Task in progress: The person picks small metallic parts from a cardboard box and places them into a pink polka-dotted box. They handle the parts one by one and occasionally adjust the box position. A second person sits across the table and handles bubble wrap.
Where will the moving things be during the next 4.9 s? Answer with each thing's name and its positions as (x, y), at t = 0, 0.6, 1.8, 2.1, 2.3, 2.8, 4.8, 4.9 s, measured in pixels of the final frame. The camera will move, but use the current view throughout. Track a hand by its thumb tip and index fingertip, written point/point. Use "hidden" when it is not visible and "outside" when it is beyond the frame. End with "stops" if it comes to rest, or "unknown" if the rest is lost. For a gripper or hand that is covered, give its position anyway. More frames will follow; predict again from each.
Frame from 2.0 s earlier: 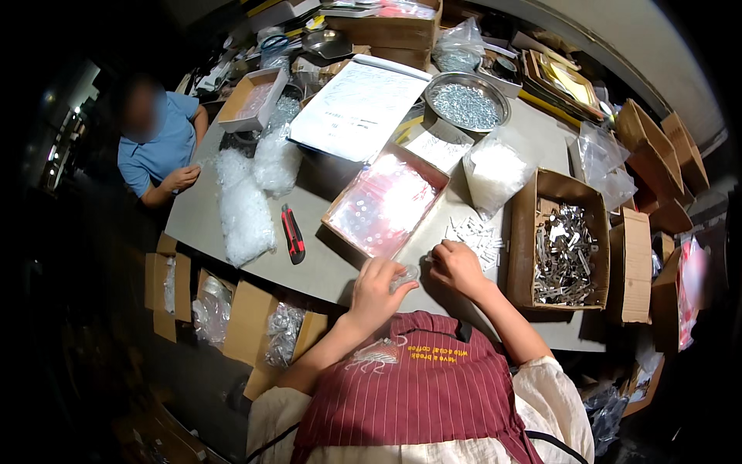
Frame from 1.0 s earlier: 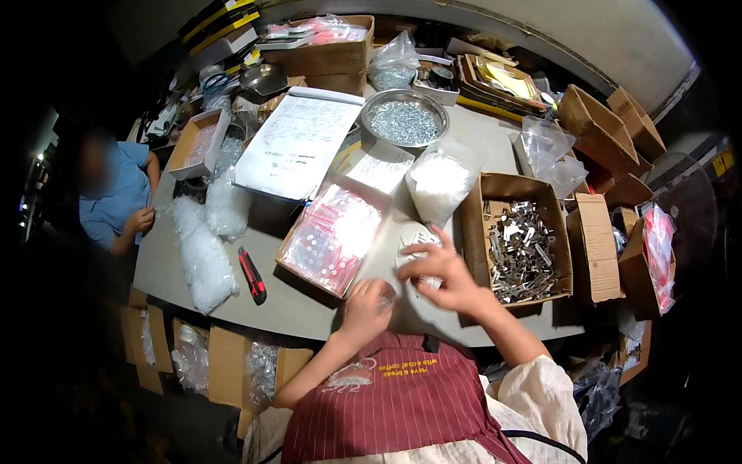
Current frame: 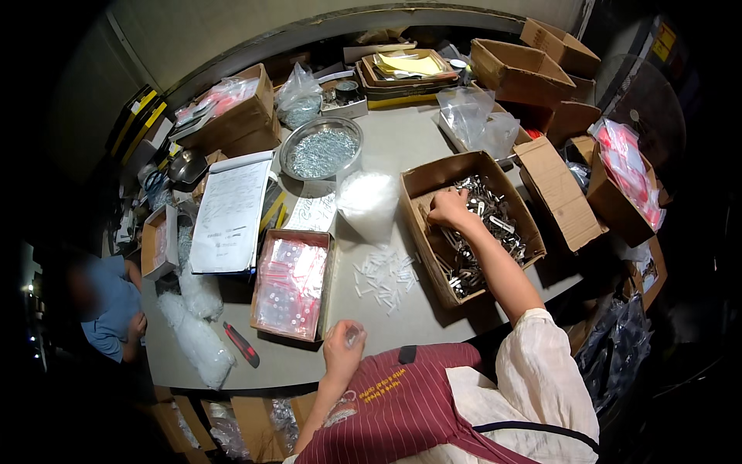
small clear zip bag: (352, 338) (351, 334) (360, 307) (351, 308) (362, 312) (335, 325) hidden hidden
flat metal brackets: hidden hidden (362, 291) (351, 308) (347, 314) (338, 328) hidden hidden
left hand: (363, 332)/(357, 328) (360, 330)/(354, 325) (378, 302)/(367, 291) (372, 303)/(362, 290) (373, 316)/(367, 293) (323, 318)/(319, 315) (284, 426)/(281, 426) (275, 420)/(274, 419)
right hand: (432, 216)/(437, 213) (436, 213)/(439, 209) (375, 289)/(378, 283) (371, 311)/(362, 302) (370, 318)/(359, 309) (334, 313)/(333, 304) (324, 271)/(325, 271) (315, 276)/(317, 277)

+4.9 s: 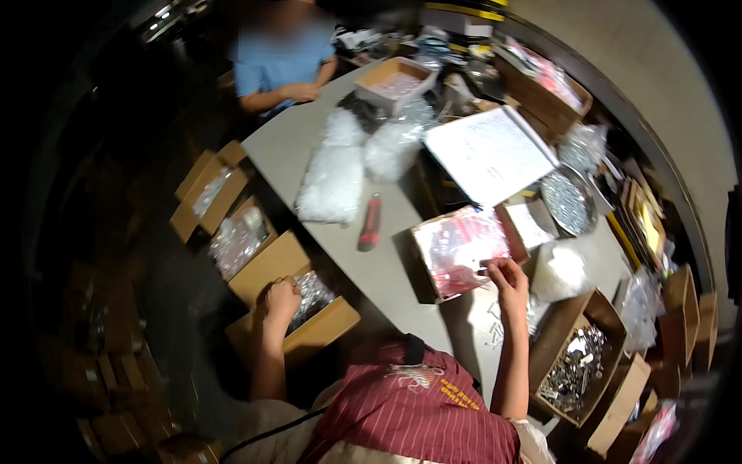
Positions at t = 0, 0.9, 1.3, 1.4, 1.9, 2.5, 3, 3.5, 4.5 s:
small clear zip bag: (483, 269) (426, 316) (442, 333) (442, 330) (471, 335) (478, 339) (466, 341) (464, 340) (507, 349)
flat metal brackets: hidden hidden hidden hidden hidden hidden (579, 331) (575, 335) (507, 348)
pinch of white plastic wall plugs: hidden hidden (490, 301) (485, 302) (485, 337) hidden hidden hidden hidden
left hand: (296, 289)/(294, 287) (428, 318)/(428, 313) (441, 332)/(437, 330) (444, 331)/(437, 330) (467, 339)/(471, 329) (473, 338)/(496, 324) (471, 348)/(477, 335) (469, 350)/(473, 338) (507, 362)/(516, 345)
right hand: (489, 266)/(488, 267) (496, 315)/(501, 315) (485, 308)/(493, 309) (479, 308)/(488, 310) (494, 340)/(501, 334) (475, 373)/(473, 344) (574, 333)/(578, 327) (586, 331)/(588, 330) (521, 362)/(526, 352)

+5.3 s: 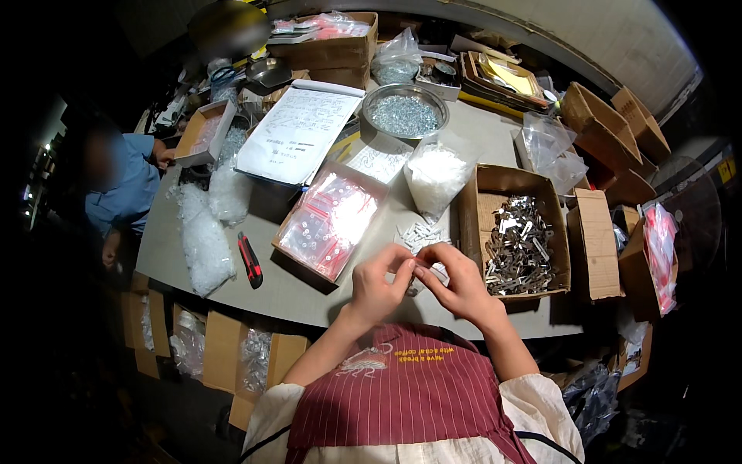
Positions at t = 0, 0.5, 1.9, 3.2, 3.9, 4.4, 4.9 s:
small clear zip bag: (413, 281) (348, 289) hidden hidden hidden hidden hidden
small clear zip bag: hidden hidden (333, 256) (372, 305) (386, 309) (396, 310) (404, 308)
flat metal brackets: (413, 287) (352, 298) hidden hidden hidden hidden hidden
pinch of white plastic wall plugs: hidden hidden hidden (429, 276) (434, 285) (403, 307) hidden
left hand: (410, 261)/(408, 259) (327, 278)/(331, 277) (315, 284)/(293, 242) (378, 309)/(370, 308) (394, 312)/(386, 302) (395, 314)/(398, 301) (403, 308)/(407, 293)
right hand: (421, 269)/(426, 259) (366, 283)/(370, 278) (342, 263)/(336, 236) (429, 280)/(439, 279) (432, 287)/(441, 285) (424, 314)/(411, 301) (425, 325)/(405, 311)

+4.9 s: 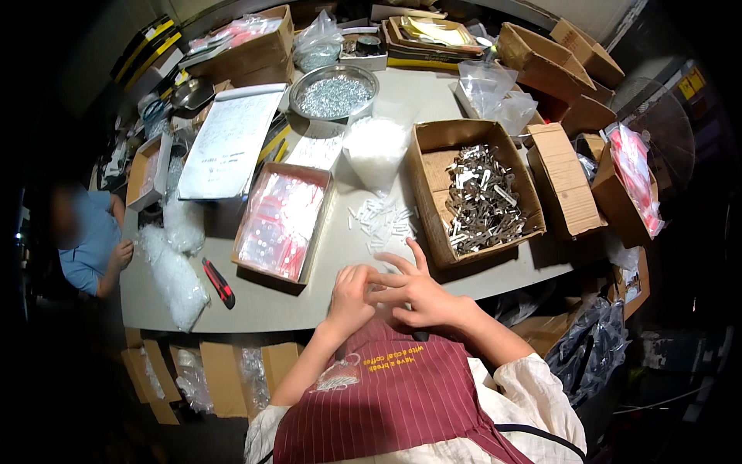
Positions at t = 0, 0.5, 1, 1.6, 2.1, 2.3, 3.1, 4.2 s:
small clear zip bag: (374, 290) (368, 280) (361, 285) (356, 289) (355, 284) (359, 277) (377, 257) (332, 257)
flat metal brackets: hidden hidden (431, 179) (431, 179) (426, 176) (425, 176) (379, 240) (338, 268)
left hand: (375, 290)/(375, 274) (380, 289)/(373, 268) (375, 294)/(372, 275) (371, 294)/(368, 278) (370, 290)/(365, 277) (373, 284)/(368, 272) (384, 261)/(384, 244) (317, 239)/(318, 241)
right hand: (400, 302)/(375, 293) (452, 180)/(460, 171) (459, 188)/(459, 181) (464, 188)/(461, 184) (427, 190)/(430, 188) (425, 198)/(427, 193) (394, 276)/(381, 266) (342, 241)/(337, 225)

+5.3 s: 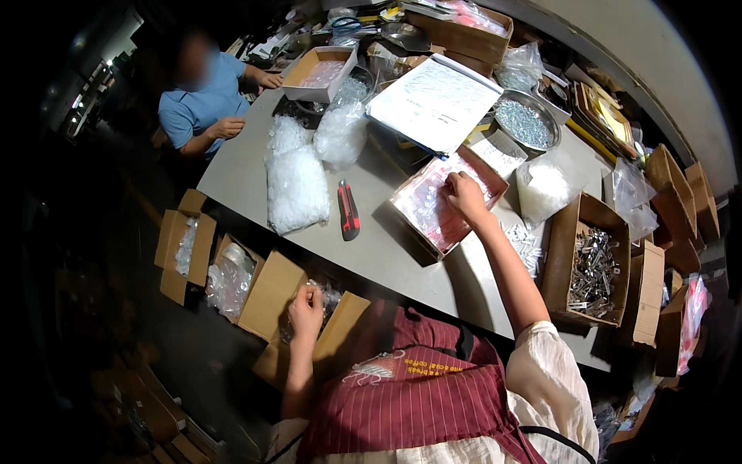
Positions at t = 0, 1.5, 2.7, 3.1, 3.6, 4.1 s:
small clear zip bag: (445, 189) (464, 290) (487, 284) (476, 277) (485, 270) (466, 272)
left hand: (318, 289)/(316, 290) (468, 297)/(463, 287) (494, 289)/(493, 279) (485, 285)/(482, 276) (493, 275)/(491, 265) (473, 280)/(470, 272)
right hand: (447, 189)/(452, 183) (508, 274)/(517, 274) (568, 256)/(565, 247) (572, 242)/(573, 241) (578, 243)/(579, 244) (571, 234)/(571, 234)

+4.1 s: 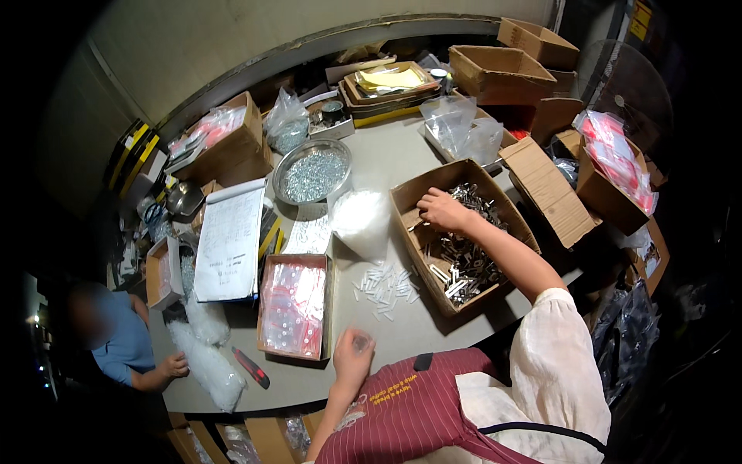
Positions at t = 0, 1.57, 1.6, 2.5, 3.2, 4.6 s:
small clear zip bag: (361, 342) (353, 344) (352, 342) (372, 330) (350, 333) hidden
flat metal brackets: (416, 225) hidden hidden (380, 326) hidden hidden
left hand: (372, 343)/(364, 339) (367, 343)/(359, 340) (367, 341)/(359, 338) (393, 328)/(384, 315) (340, 331)/(337, 329) (295, 347)/(277, 337)
right hand: (428, 220)/(428, 219) (409, 218)/(409, 218) (409, 213)/(408, 214) (398, 328)/(375, 321) (357, 330)/(353, 321) (307, 285)/(306, 283)

